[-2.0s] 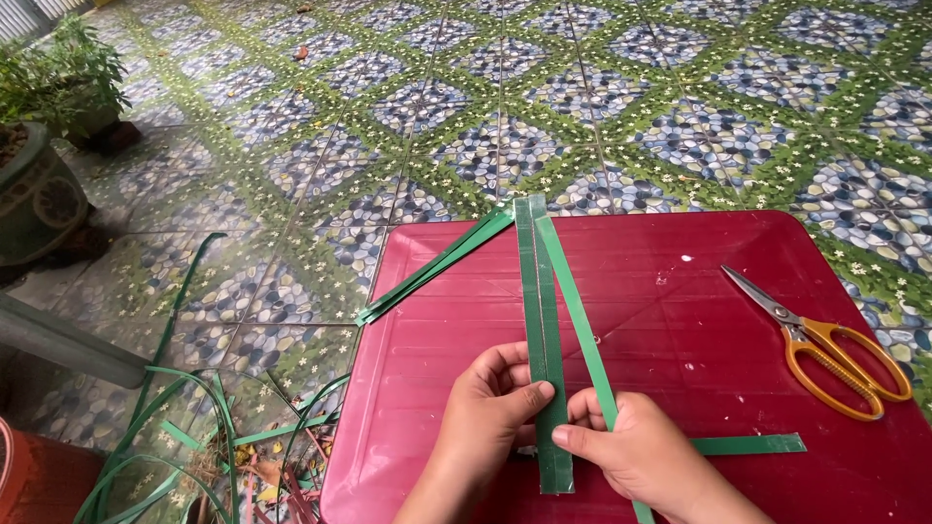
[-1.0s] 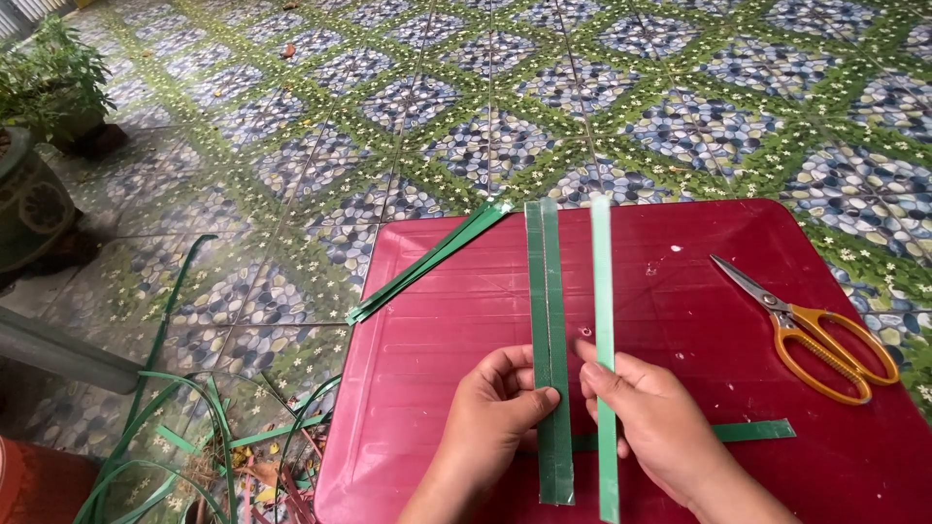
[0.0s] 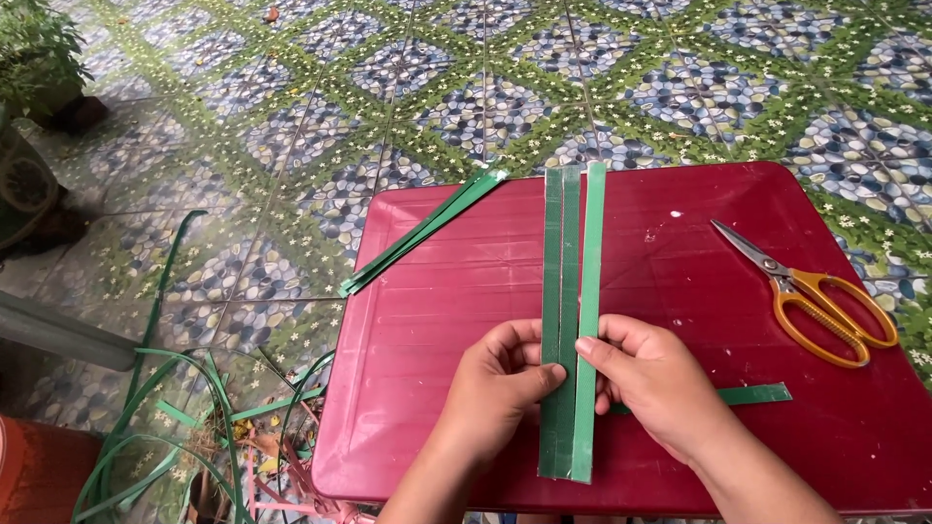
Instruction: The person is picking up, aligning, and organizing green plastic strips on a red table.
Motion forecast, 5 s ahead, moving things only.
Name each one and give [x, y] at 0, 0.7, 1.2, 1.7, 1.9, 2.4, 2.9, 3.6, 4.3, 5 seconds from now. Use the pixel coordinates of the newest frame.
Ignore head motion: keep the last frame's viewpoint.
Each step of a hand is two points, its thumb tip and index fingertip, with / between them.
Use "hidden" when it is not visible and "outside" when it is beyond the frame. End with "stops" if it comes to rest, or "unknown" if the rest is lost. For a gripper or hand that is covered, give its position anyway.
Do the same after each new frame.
left hand: [563, 370]/[561, 335] [567, 375]/[565, 341] [566, 375]/[565, 341] [566, 375]/[564, 342] [565, 375]/[562, 343] [564, 371]/[560, 341] [564, 371]/[560, 341] [564, 373]/[563, 342] [565, 374]/[564, 340] [572, 372]/[580, 333]

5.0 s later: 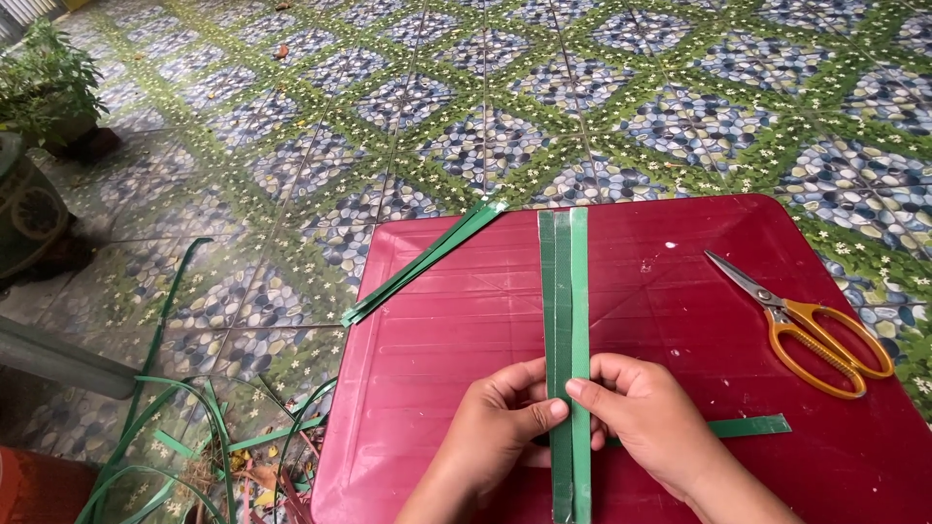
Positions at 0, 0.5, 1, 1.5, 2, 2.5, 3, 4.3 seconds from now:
bunch of dark green plastic strips: [558, 367] [560, 367] [559, 365] [559, 368] [552, 367] [565, 356] [604, 366] [611, 389]
light green plastic strip: [581, 364] [581, 357] [582, 353] [578, 361] [571, 364] [570, 353] [610, 366] [619, 380]
left hand: [571, 404]/[579, 364] [570, 403]/[579, 360] [568, 402]/[576, 359] [569, 404]/[578, 359] [565, 397]/[575, 351] [574, 403]/[579, 350] [591, 407]/[592, 363] [602, 424]/[608, 390]
right hand: [567, 384]/[566, 402] [567, 384]/[568, 402] [569, 381]/[565, 398] [568, 383]/[558, 396] [566, 383]/[554, 350] [564, 387]/[554, 360] [583, 385]/[562, 352] [587, 406]/[565, 399]

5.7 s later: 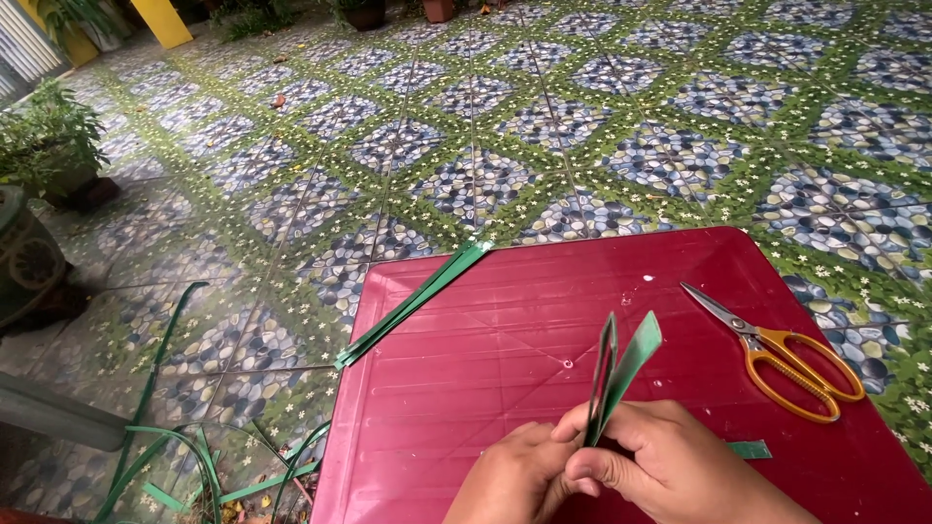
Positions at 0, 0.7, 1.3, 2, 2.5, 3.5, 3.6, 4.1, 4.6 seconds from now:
bunch of dark green plastic strips: [591, 432] [604, 440] [621, 467] [621, 470] [617, 463] [618, 469] [614, 471] [618, 463] [603, 449]
light green plastic strip: [600, 422] [626, 425] hidden hidden hidden hidden hidden hidden [613, 440]
left hand: [595, 476]/[591, 476] [606, 491]/[611, 450] [614, 508]/[632, 456] [616, 508]/[634, 455] [619, 504]/[635, 461] [619, 508]/[635, 461] [621, 509]/[632, 464] [628, 493]/[631, 418] [600, 471]/[619, 430]
right hand: [569, 457]/[557, 436] [606, 436]/[590, 373] [646, 488]/[664, 350] [630, 461]/[646, 355] [632, 433]/[656, 357] [624, 445]/[656, 359] [625, 443]/[655, 361] [617, 452]/[647, 373] [660, 399]/[631, 355]

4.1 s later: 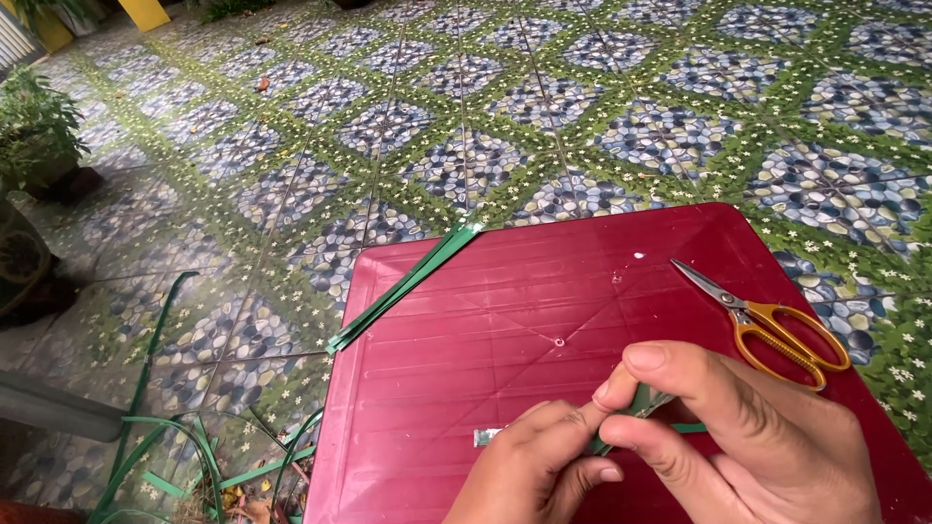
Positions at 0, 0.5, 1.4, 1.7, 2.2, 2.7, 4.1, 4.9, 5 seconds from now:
bunch of dark green plastic strips: [606, 437] [592, 424] [526, 371] [526, 374] [538, 382] [548, 386] [579, 391] [588, 391] [590, 387]
light green plastic strip: hidden [602, 415] [535, 363] [532, 366] [543, 367] [555, 371] hidden hidden hidden
dark green plastic strip with white patch: [615, 431] [615, 431] [612, 344] [620, 321] [573, 374] [576, 378] [597, 381] [602, 382] [604, 380]
left hand: [617, 466]/[620, 393] [590, 445]/[607, 406] [547, 410]/[558, 379] [547, 409]/[555, 374] [555, 415]/[560, 363] [563, 423]/[570, 375] [585, 439]/[592, 397] [593, 445]/[596, 403] [592, 445]/[596, 404]
right hand: [604, 426]/[632, 347] [648, 374]/[620, 331] [618, 352]/[615, 361] [609, 361]/[608, 361] [572, 406]/[556, 367] [569, 413]/[561, 379] [585, 399]/[569, 352] stops

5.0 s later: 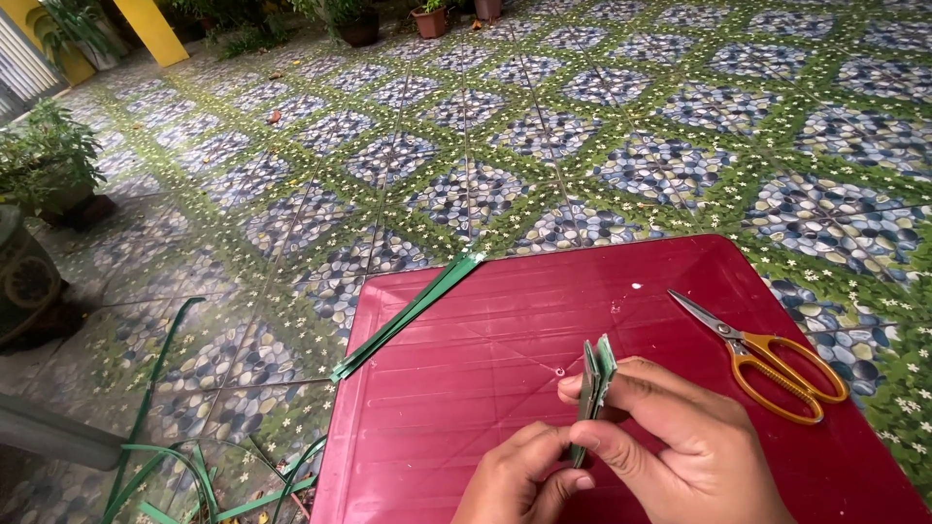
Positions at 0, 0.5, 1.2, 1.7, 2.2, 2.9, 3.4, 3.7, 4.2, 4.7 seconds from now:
bunch of dark green plastic strips: [587, 415] [615, 436] [619, 437] [608, 437] [607, 444] [604, 456] stops
left hand: [590, 473]/[594, 432] [607, 493]/[624, 446] [613, 492]/[622, 442] [604, 493]/[609, 472] [588, 511]/[587, 508] [583, 513]/[588, 507] [604, 503]/[547, 504] [595, 504]/[562, 521] [591, 503]/[568, 518] [595, 522]/[570, 507]
right hand: [577, 427]/[568, 384] [609, 445]/[629, 348] [617, 412]/[625, 356] [612, 425]/[623, 351] [616, 429]/[627, 355] [616, 435]/[627, 358] [611, 442]/[617, 371] [605, 447]/[615, 371] [604, 453]/[612, 377] [609, 453]/[613, 379]

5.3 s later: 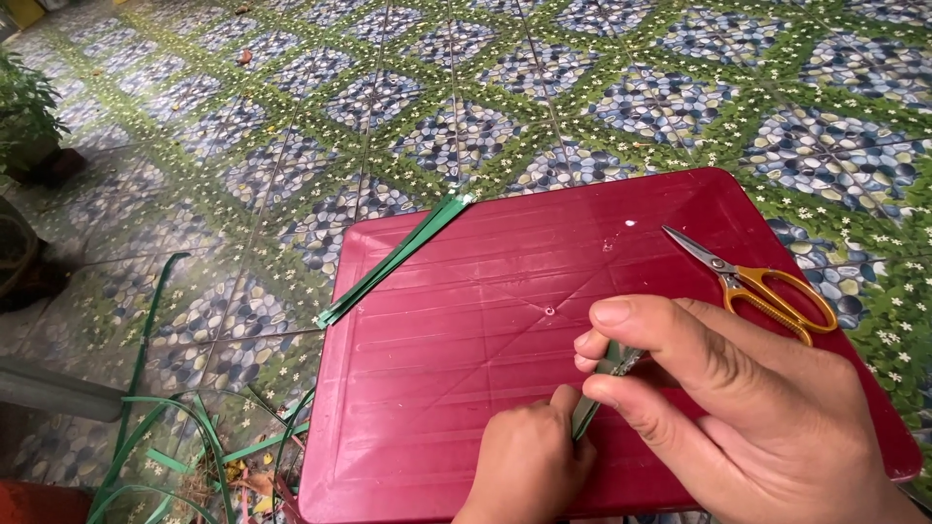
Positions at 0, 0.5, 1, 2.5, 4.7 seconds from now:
bunch of dark green plastic strips: [593, 397] [594, 395] [595, 389] [601, 384] [630, 398]
left hand: [574, 438]/[564, 424] [577, 435]/[563, 420] [626, 401]/[618, 406] [588, 432]/[643, 395] [603, 449]/[610, 450]
right hand: [592, 388]/[603, 311] [590, 374]/[605, 307] [590, 374]/[599, 310] [589, 367]/[597, 305] [698, 370]/[568, 330]

